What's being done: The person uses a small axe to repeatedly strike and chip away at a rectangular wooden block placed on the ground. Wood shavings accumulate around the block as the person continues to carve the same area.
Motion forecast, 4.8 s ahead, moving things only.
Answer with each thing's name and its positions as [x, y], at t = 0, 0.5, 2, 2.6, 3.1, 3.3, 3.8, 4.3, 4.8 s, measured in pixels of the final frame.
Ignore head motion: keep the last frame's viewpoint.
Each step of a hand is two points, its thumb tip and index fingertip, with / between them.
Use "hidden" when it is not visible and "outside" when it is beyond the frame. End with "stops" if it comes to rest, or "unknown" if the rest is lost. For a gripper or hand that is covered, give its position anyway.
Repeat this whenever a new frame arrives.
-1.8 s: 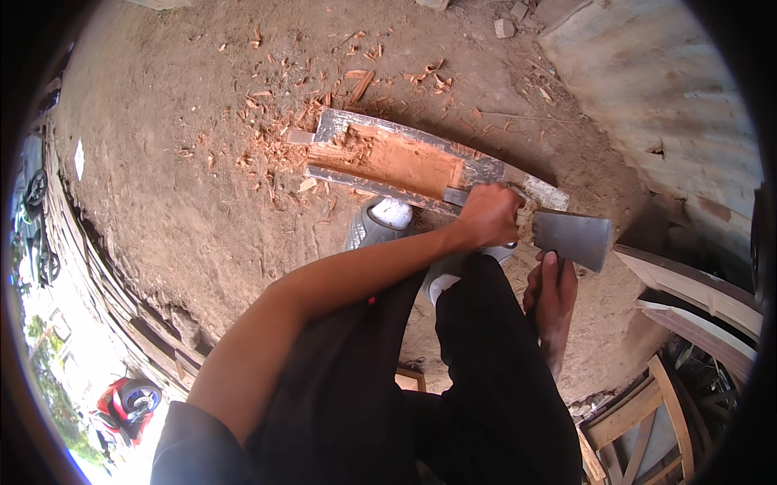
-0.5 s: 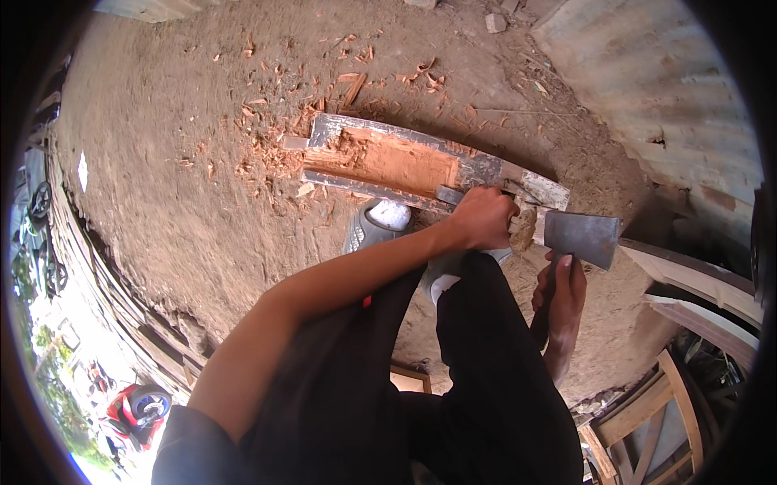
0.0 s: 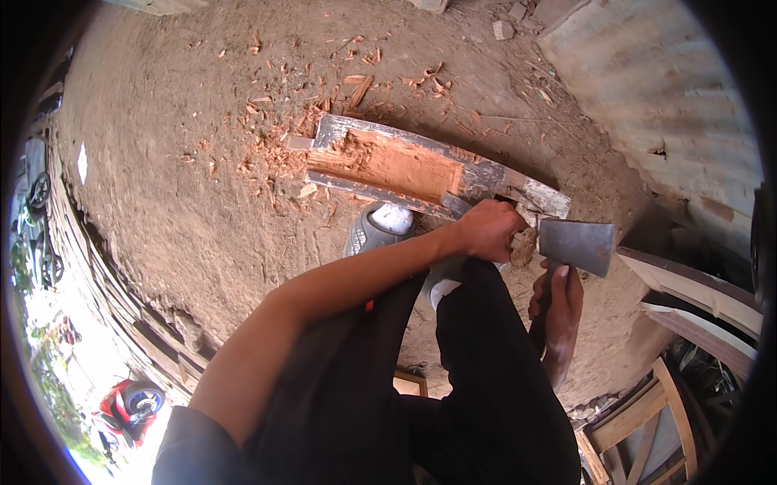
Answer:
small axe with dark handle: [566, 250] [568, 248] [586, 249] [579, 249] [570, 255] [576, 254] [563, 245] [555, 256] [558, 247]
chisel with frayed wooden handle: [463, 210] [463, 205] [462, 203] [457, 200] [462, 205] [461, 201] [450, 202] [456, 203] [448, 197]
left hand: [509, 249]/[511, 233] [510, 235]/[508, 224] [508, 229]/[507, 218] [504, 234]/[504, 220] [507, 236]/[508, 223] [506, 228]/[507, 218] [498, 230]/[499, 219] [503, 235]/[504, 224] [502, 215]/[500, 207]

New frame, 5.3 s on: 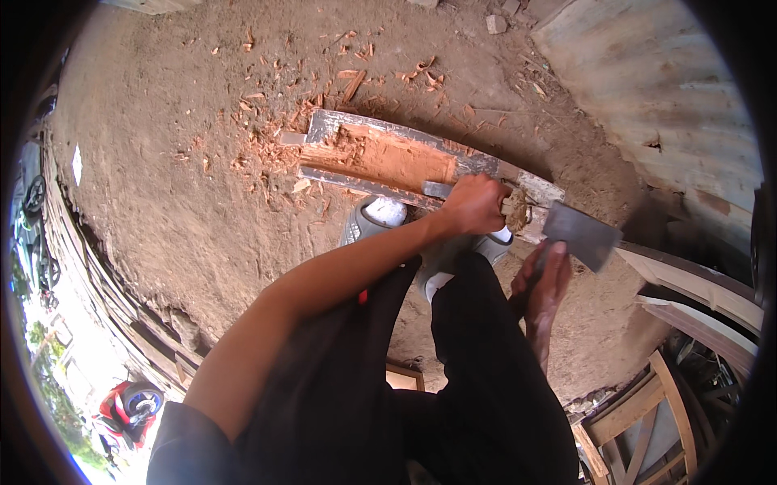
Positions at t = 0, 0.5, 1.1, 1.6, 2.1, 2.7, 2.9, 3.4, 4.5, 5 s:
small axe with dark handle: [571, 238] [565, 234] [536, 232] [566, 241] [563, 236] [560, 229] [579, 228] [582, 240] [571, 251] [560, 241]
chisel with frayed wooden handle: [447, 192] [439, 189] [431, 192] [455, 196] [460, 196] [454, 192] [453, 192] stops
left hand: [493, 213]/[495, 205] [492, 209]/[494, 198] [479, 222]/[484, 212] [508, 227]/[508, 213] [507, 220]/[506, 210] [503, 209]/[504, 200] [498, 215]/[497, 207] stops
right hand: [567, 243]/[540, 246] [563, 243]/[539, 249] [538, 240]/[520, 252] [570, 251]/[543, 257] unknown

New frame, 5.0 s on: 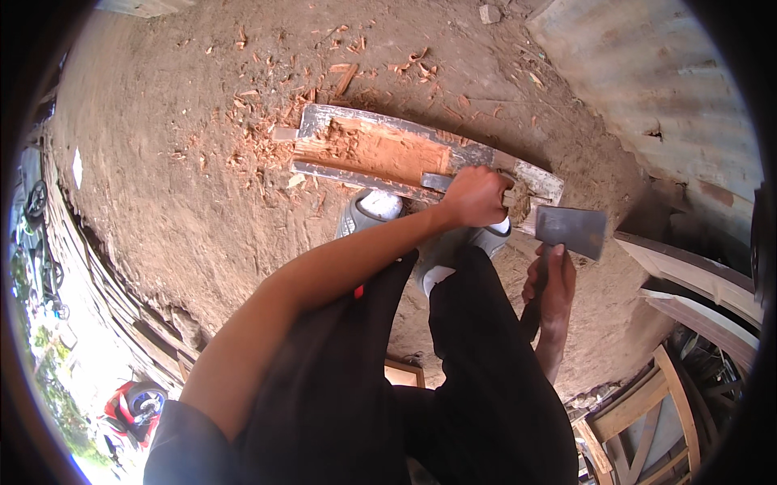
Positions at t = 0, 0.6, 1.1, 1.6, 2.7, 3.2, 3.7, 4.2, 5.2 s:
small axe with dark handle: [561, 234] [549, 234] [557, 236] [562, 250] [560, 238] [543, 233] [547, 234] [550, 234] [541, 212]
chisel with frayed wooden handle: [446, 184] [445, 185] [436, 179] [447, 188] [436, 188] [431, 181] [438, 185] [431, 179] [428, 177]
left hand: [495, 206]/[503, 193] [497, 209]/[500, 197] [494, 210]/[491, 197] [494, 225]/[496, 212] [486, 213]/[488, 203] [483, 205]/[487, 194] [491, 213]/[491, 203] [484, 200]/[485, 191] [481, 198]/[483, 189]
right hand: [564, 244]/[541, 252] [561, 242]/[538, 251] [558, 247]/[536, 258] [570, 259]/[541, 267] [567, 248]/[538, 254] [551, 242]/[524, 253] [556, 243]/[526, 251] [558, 243]/[528, 250] [547, 223]/[527, 237]

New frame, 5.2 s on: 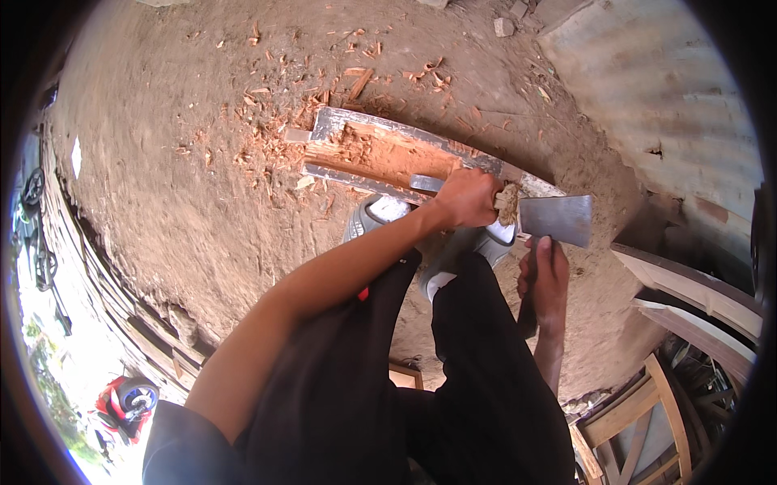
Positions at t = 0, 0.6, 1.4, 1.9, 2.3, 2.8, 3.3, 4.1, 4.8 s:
small axe with dark handle: [546, 224] [540, 223] [564, 225] [554, 218] [547, 227] [534, 220] [567, 217] [537, 217] [567, 211]
chisel with frayed wooden handle: [437, 186] [433, 186] [431, 183] [424, 184] [434, 188] [426, 183] [423, 180] stops
left hand: [488, 208]/[490, 200] [482, 211]/[485, 203] [482, 207]/[485, 198] [479, 209]/[481, 200] [484, 212]/[484, 204] [481, 206]/[478, 199] [478, 195]/[478, 188] stops
right hand: [552, 236]/[531, 247] [546, 234]/[527, 246] [552, 232]/[527, 241] [562, 229]/[532, 238] [555, 238]/[527, 247] [544, 232]/[521, 245] [554, 224]/[527, 234] [542, 226]/[525, 241] [558, 221]/[535, 235]

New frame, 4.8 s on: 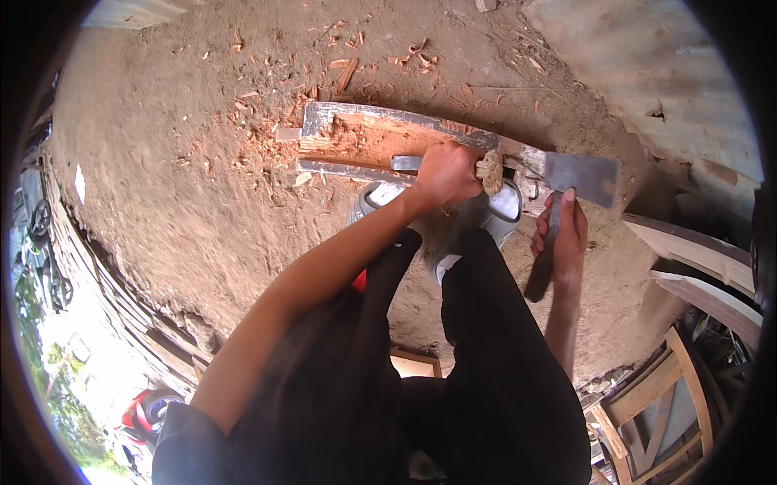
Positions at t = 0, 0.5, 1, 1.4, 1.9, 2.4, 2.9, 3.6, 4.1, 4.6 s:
small axe with dark handle: [571, 182] [529, 192] [562, 193] [541, 193] [553, 190] [566, 196] [564, 203] [564, 200] [544, 196] [547, 201]
right hand: [563, 192]/[540, 209] [533, 201]/[518, 220] [570, 201]/[544, 219] [547, 203]/[525, 219] [545, 198]/[526, 214] [570, 208]/[543, 220] [571, 213]/[543, 226] [544, 212]/[536, 221] [531, 205]/[529, 224] [520, 209]/[523, 224]

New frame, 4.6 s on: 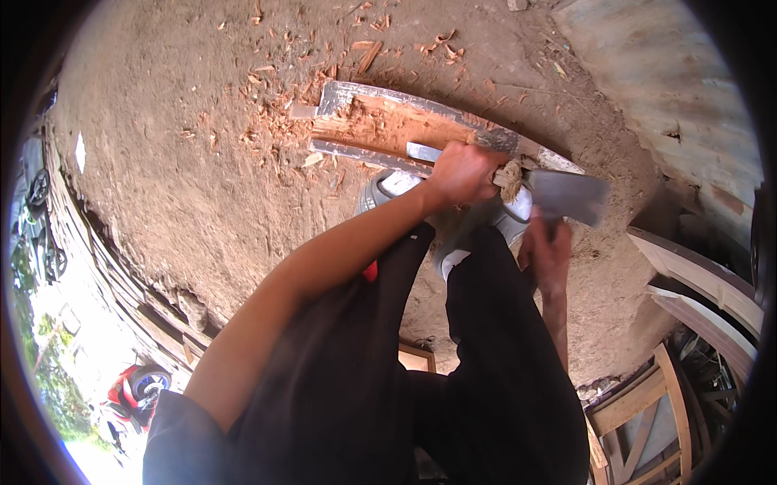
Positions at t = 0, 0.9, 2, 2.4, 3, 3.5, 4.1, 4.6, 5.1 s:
small axe with dark handle: [559, 202] [565, 193] [564, 183] [574, 208] [579, 207] [571, 210] [554, 192] [565, 190] [572, 182]
chisel with frayed wooden handle: [435, 155] [422, 150] [411, 151] [446, 156] [449, 157] [441, 154] [435, 154] stops
left hand: [488, 183]/[492, 170] [478, 173]/[480, 159] [470, 181]/[472, 165] [501, 183]/[503, 169] [502, 175]/[504, 162] [500, 171]/[500, 156] [494, 174]/[492, 161] [496, 167]/[496, 155] [496, 166]/[495, 154]
right hand: [531, 209]/[532, 224] [526, 199]/[528, 215] [552, 197]/[540, 212] [566, 219]/[551, 232] [573, 217]/[554, 229] [560, 220]/[546, 231] [549, 204]/[538, 220] [543, 196]/[533, 211] [560, 189]/[548, 204]

